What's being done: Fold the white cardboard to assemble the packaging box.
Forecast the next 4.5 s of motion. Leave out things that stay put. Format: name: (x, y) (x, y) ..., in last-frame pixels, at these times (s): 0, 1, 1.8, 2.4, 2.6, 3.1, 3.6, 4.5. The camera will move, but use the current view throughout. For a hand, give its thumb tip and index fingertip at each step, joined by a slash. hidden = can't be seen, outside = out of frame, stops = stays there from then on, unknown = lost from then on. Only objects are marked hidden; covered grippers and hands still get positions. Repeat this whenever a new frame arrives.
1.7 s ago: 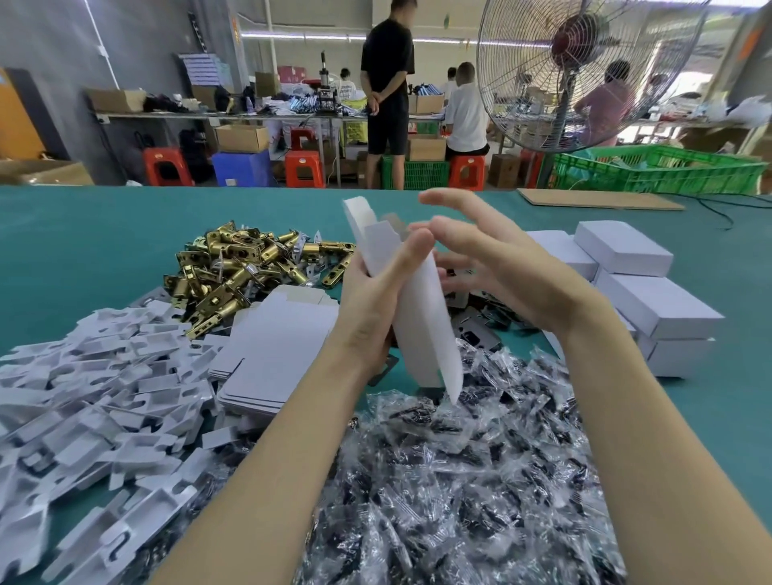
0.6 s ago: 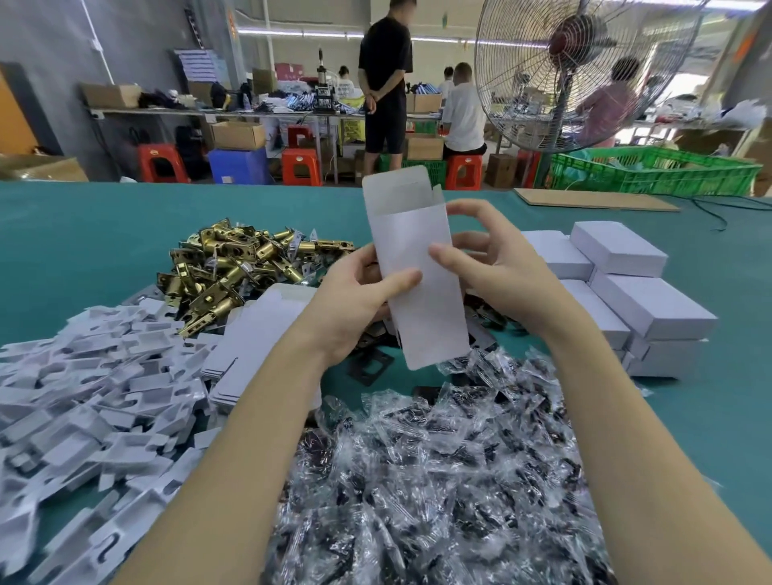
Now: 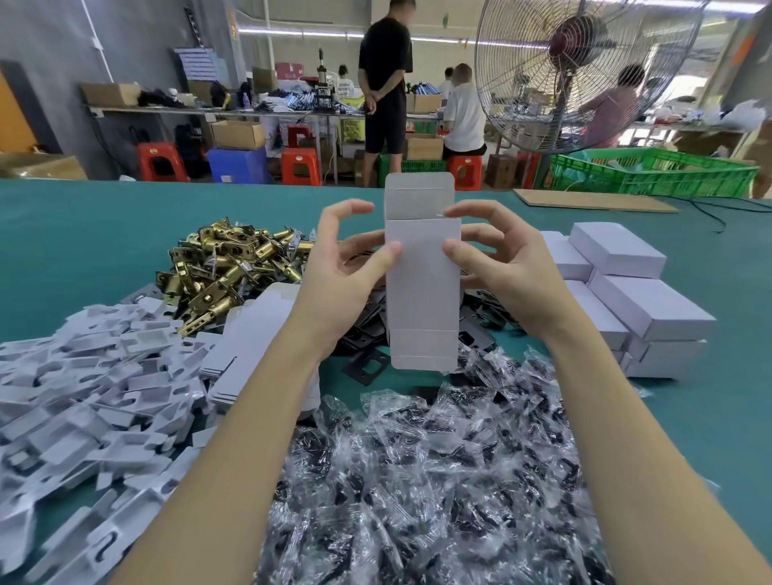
white cardboard packaging box: (423, 277) (426, 306) (445, 307) (458, 308) (459, 310) (464, 313) (460, 299) (416, 276)
left hand: (396, 248)/(376, 214) (401, 237)/(399, 247) (395, 245)/(405, 233) (413, 258)/(417, 233) (417, 261)/(419, 232) (409, 252)/(425, 236) (455, 319)/(447, 286) (421, 328)/(433, 328)
right hand: (445, 242)/(446, 215) (434, 260)/(434, 244) (434, 243)/(442, 221) (448, 234)/(431, 216) (450, 233)/(432, 220) (449, 229)/(442, 234) (455, 276)/(440, 304) (296, 250)/(288, 254)

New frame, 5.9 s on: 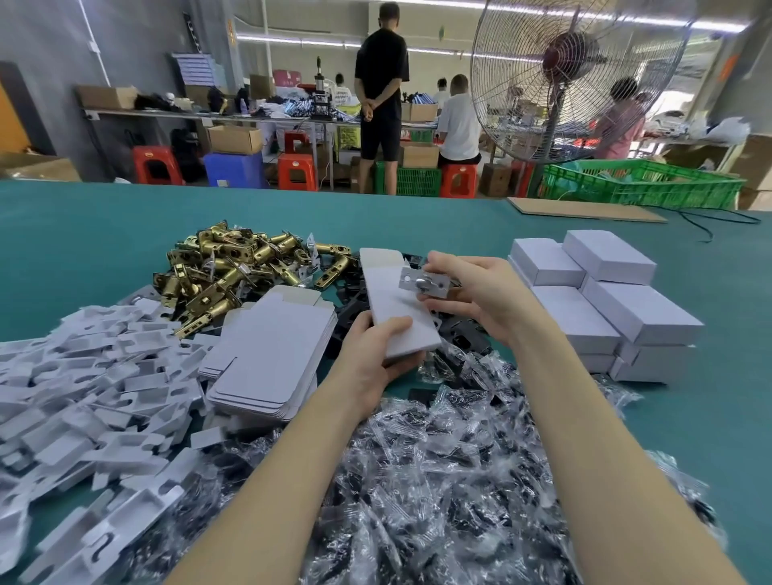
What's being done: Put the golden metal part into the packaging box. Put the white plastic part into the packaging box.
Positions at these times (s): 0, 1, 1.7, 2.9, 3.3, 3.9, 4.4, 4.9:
white cardboard packaging box: (398, 308) (425, 310) (423, 316) hidden hidden (424, 325) (414, 303) (403, 302)
golden metal latch: (426, 283) (429, 226) (415, 266) hidden hidden hidden hidden hidden
white plastic part: hidden hidden hidden hidden hidden (335, 234) (429, 248) hidden
left hand: (410, 319)/(402, 309) (436, 352)/(431, 313) (433, 354)/(431, 309) unknown
right hand: (427, 260)/(423, 275) (427, 221)/(430, 196) (429, 265)/(398, 233) (203, 329)/(200, 332) unknown

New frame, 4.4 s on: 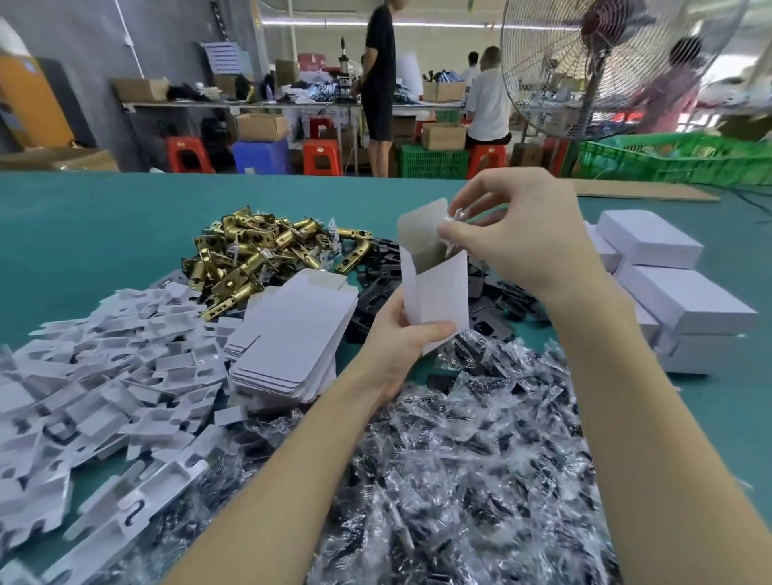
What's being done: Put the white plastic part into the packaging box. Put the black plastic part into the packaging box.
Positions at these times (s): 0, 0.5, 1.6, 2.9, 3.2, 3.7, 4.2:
white cardboard packaging box: (437, 289) (425, 287) (428, 298) (454, 310) (458, 312) stops
black plastic plate: hidden hidden hidden (491, 228) (486, 229) (481, 256) (463, 269)
left hand: (457, 330)/(442, 288) (446, 315)/(435, 291) (450, 314)/(438, 296) (473, 333)/(457, 311) (472, 339)/(459, 309) stops
right hand: (443, 223)/(450, 217) (432, 252)/(424, 247) (498, 312)/(501, 295) (500, 236)/(499, 211) (497, 221)/(493, 212) (486, 233)/(477, 243) (471, 264)/(466, 277)

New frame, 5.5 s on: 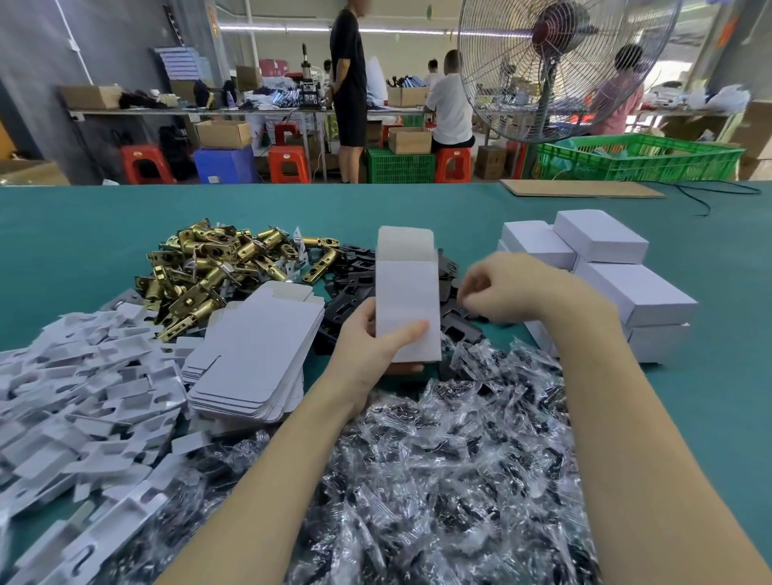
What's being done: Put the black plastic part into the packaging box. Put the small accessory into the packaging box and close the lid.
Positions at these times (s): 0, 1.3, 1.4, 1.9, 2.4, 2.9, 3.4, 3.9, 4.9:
white cardboard packaging box: (408, 304) (415, 316) (416, 317) (416, 313) (407, 312) (410, 321) (402, 321) (402, 325) (416, 322)
left hand: (425, 324)/(404, 300) (433, 351)/(424, 322) (433, 351)/(424, 320) (432, 346)/(418, 318) (433, 339)/(416, 309) (375, 266)/(431, 298) (375, 281)/(425, 300) (372, 268)/(429, 296) (414, 299)/(420, 294)
right hand: (469, 297)/(458, 305) (437, 281)/(413, 281) (453, 288)/(424, 300) (468, 241)/(429, 259) (426, 247)/(435, 279) (422, 276)/(401, 253) (416, 278)/(389, 244) (395, 261)/(393, 263) (418, 262)/(407, 256)

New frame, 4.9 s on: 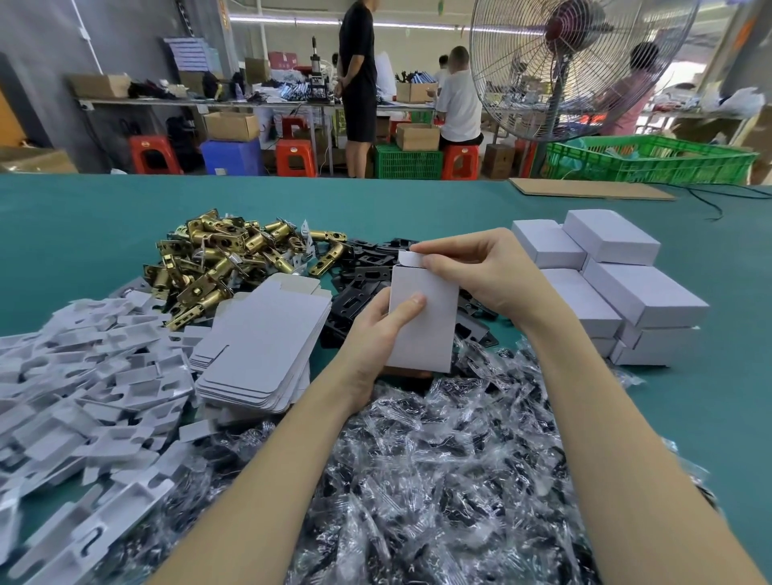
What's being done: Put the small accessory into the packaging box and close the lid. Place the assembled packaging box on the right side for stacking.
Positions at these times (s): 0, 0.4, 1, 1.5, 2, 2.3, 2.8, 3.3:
white cardboard packaging box: (423, 317) (421, 316) (415, 303) (404, 292) (391, 267) (518, 245) (567, 278) (564, 274)
left hand: (423, 295)/(428, 290) (421, 296)/(425, 293) (411, 286)/(416, 290) (389, 284)/(401, 285) (377, 275)/(396, 271) (382, 279)/(399, 291) (384, 279)/(402, 297) (388, 280)/(406, 300)
right hand: (427, 258)/(417, 251) (424, 261)/(407, 257) (421, 260)/(410, 241) (395, 275)/(416, 229) (383, 290)/(401, 238) (509, 258)/(533, 230) (561, 285)/(586, 257) (554, 290)/(575, 268)

